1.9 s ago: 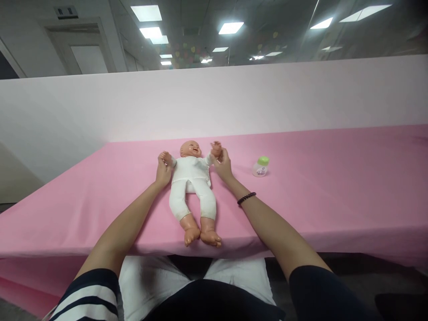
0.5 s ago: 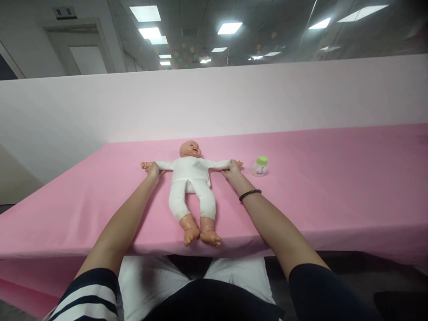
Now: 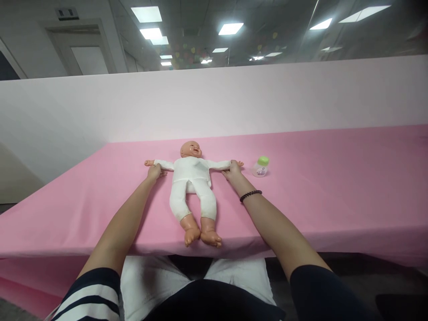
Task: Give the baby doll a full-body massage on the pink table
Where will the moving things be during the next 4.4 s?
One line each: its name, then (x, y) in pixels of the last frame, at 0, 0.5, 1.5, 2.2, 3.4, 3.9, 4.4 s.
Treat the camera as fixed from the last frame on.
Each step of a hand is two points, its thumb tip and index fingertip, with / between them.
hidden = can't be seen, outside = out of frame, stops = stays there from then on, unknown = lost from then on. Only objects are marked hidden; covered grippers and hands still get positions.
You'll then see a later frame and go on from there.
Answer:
left hand: (160, 164)/(164, 165) (160, 164)/(162, 164) (146, 159)/(148, 162) stops

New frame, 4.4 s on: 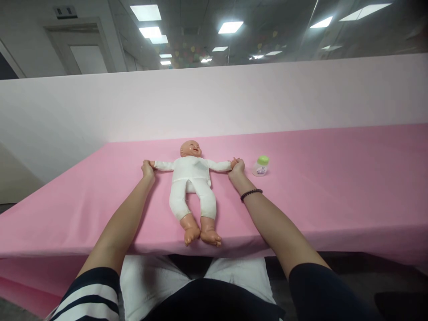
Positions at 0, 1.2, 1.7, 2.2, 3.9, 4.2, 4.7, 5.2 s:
right hand: (236, 160)/(235, 159) (236, 161)/(236, 159) (235, 159)/(234, 159) (223, 158)/(232, 149) (216, 163)/(213, 154) (220, 175)/(212, 169) (218, 176)/(211, 170) (212, 156)/(218, 153)

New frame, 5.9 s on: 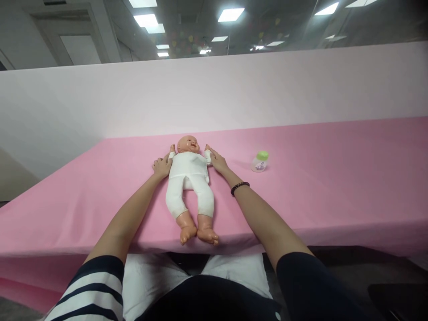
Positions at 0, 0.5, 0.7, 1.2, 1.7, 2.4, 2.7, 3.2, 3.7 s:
left hand: (170, 158)/(168, 154) (168, 157)/(163, 150) (170, 161)/(166, 152) (161, 169)/(165, 168) (166, 161)/(163, 158) (172, 160)/(169, 156) (172, 160)/(169, 159) (170, 164)/(168, 159) (170, 174)/(170, 170)
right hand: (210, 153)/(209, 147) (211, 153)/(214, 145) (212, 159)/(211, 150) (215, 170)/(209, 169) (210, 164)/(208, 154) (206, 155)/(204, 150) (206, 155)/(204, 151) (212, 167)/(207, 161) (215, 170)/(207, 167)

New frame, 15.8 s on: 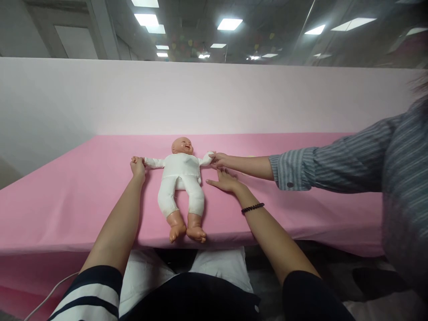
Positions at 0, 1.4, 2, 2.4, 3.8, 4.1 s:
right hand: (205, 180)/(215, 163) (205, 180)/(216, 164) (205, 180)/(211, 165) (206, 160)/(204, 159) (217, 144)/(217, 148) (212, 160)/(213, 164)

